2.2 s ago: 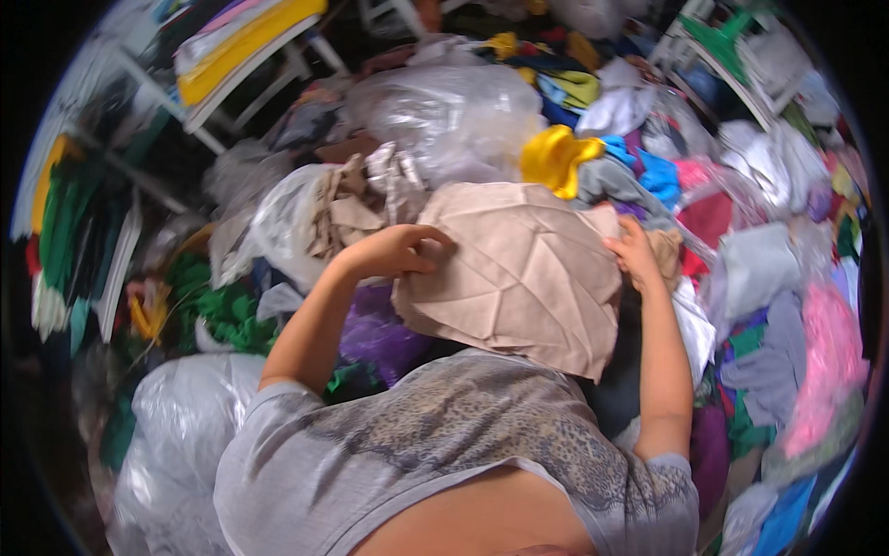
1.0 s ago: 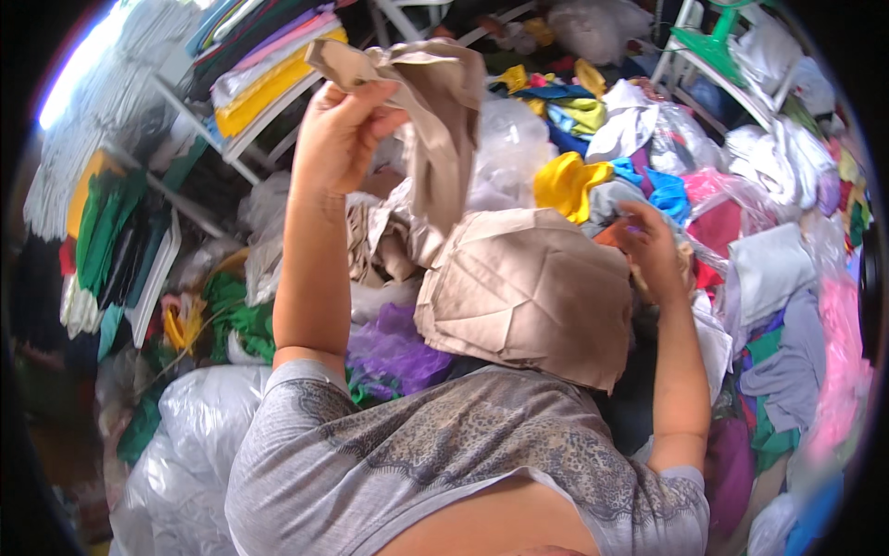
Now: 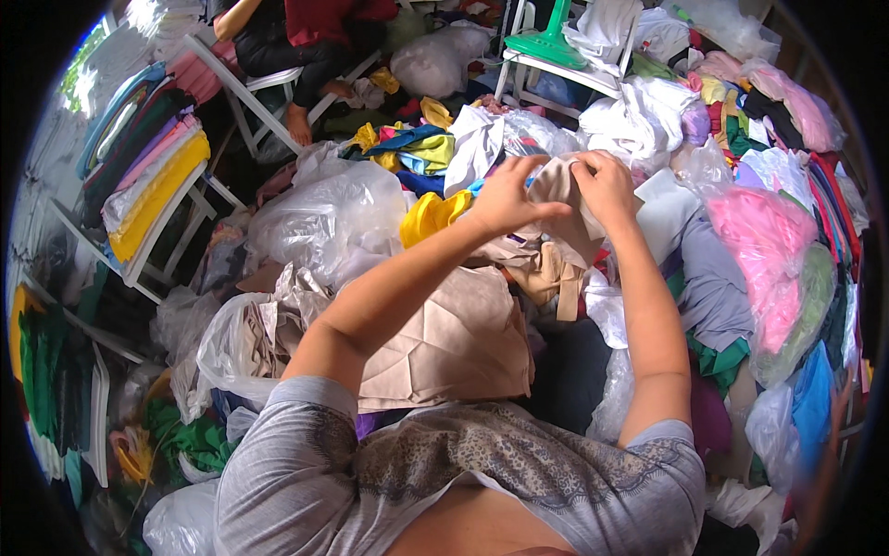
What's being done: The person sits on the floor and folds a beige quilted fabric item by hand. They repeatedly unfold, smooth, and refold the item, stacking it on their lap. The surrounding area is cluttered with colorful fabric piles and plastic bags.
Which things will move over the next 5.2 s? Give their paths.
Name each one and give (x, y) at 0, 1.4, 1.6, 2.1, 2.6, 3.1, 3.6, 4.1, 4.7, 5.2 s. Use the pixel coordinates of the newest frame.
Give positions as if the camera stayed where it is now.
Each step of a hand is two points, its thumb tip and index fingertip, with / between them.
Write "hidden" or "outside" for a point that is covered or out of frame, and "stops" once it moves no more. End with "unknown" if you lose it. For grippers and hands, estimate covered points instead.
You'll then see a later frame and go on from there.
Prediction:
beige fabric piece: (569, 206) (409, 330) (416, 332) (427, 337) (427, 337) (427, 337) (427, 337) hidden hidden hidden
beige fabric piece: hidden (485, 257) (485, 257) (491, 253) (491, 244) (517, 240) (474, 204) (421, 296) (425, 326) (425, 326)
left hand: (560, 210)/(539, 159) (317, 382)/(334, 374) (320, 397)/(339, 392) (460, 349)/(454, 299) (471, 337)/(470, 308) (500, 196)/(501, 190) (387, 122)/(405, 112) (318, 353)/(341, 347) (492, 344)/(486, 306) (492, 357)/(490, 317)
right hand: (577, 162)/(577, 158) (519, 362)/(513, 353) (520, 378)/(513, 367) (521, 259)/(520, 246) (519, 216)/(521, 215) (553, 168)/(560, 169) (570, 162)/(577, 156) (518, 343)/(521, 332) (498, 242)/(497, 239) (508, 188)/(510, 182)

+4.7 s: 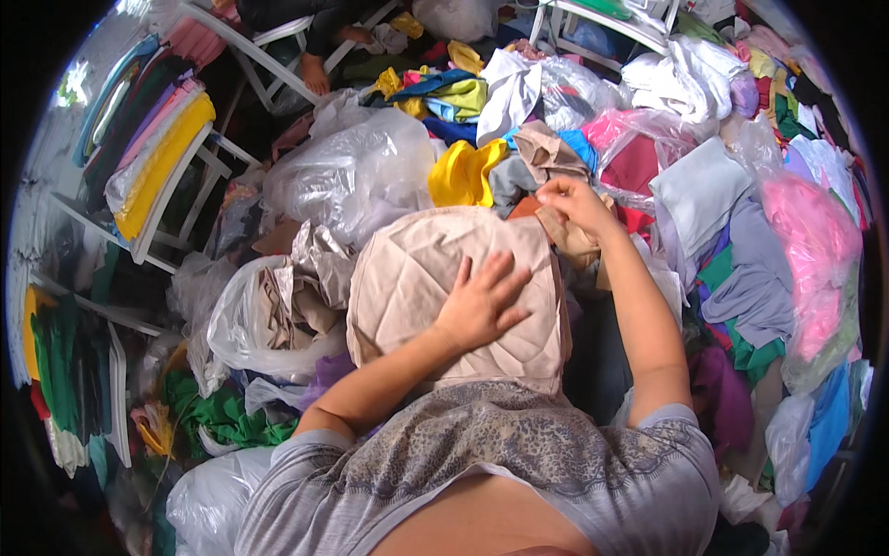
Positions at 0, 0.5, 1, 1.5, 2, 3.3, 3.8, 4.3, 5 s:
stack of beige fabric pieces: (456, 296) (456, 296) (456, 296) (456, 296) (456, 296) (458, 309) (456, 285) (462, 285) (467, 371)
beige fabric piece: (549, 150) (545, 155) (596, 174) (542, 132) (445, 287) (455, 301) hidden hidden hidden
left hand: (527, 315)/(522, 271) (526, 329)/(526, 283) (579, 123)/(553, 88) (383, 72)/(395, 58) (352, 363)/(357, 357) (405, 365)/(425, 332) (409, 317)/(414, 306) (389, 335)/(397, 312) (345, 378)/(366, 345)
right hand: (537, 199)/(537, 196) (547, 139)/(550, 132) (621, 97)/(604, 80) (658, 79)/(653, 63) (560, 331)/(541, 305) (546, 364)/(532, 342) (534, 306)/(525, 288) (545, 308)/(539, 289) (574, 398)/(557, 346)

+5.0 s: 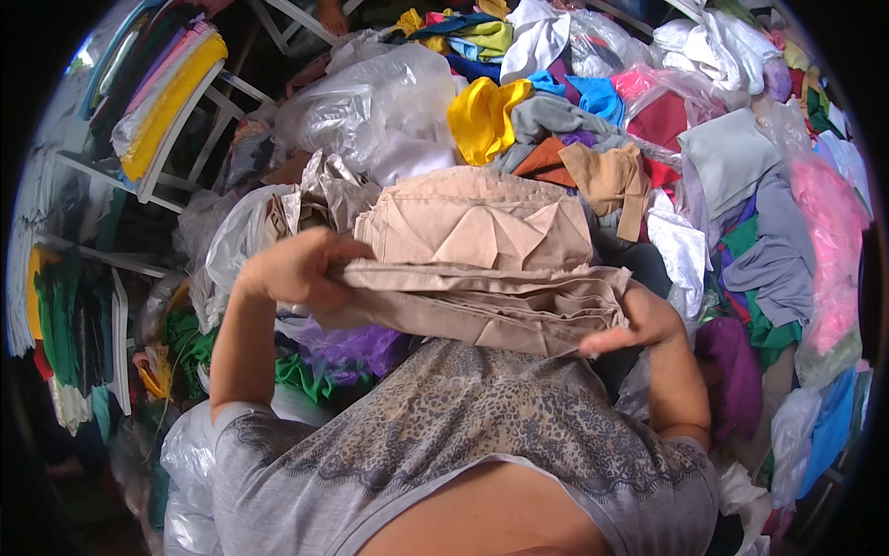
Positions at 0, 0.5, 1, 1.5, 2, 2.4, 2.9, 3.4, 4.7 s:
stack of beige fabric pieces: (479, 295) (482, 42) (475, 302) (470, 226) (472, 231) (478, 234) (473, 239) (480, 248) (458, 243)
crumpled bunch of beige fabric: (299, 215) (299, 215) (299, 215) (299, 215) (299, 215) (299, 215) (299, 215) (299, 215) (286, 239)
left hand: (345, 301)/(371, 266) (256, 64)/(288, 3) (343, 324)/(374, 297) (371, 231)/(365, 193) (376, 227)/(343, 174) (468, 255)/(463, 200) (495, 209)/(480, 162) (501, 189)/(484, 182) (255, 235)/(256, 227)
right hand: (592, 342)/(577, 282) (684, 124)/(686, 78) (596, 322)/(585, 288) (574, 235)/(578, 197) (580, 263)/(596, 216) (573, 240)/(597, 193) (514, 242)/(518, 199) (495, 221)/(506, 179) (506, 223)/(513, 180)

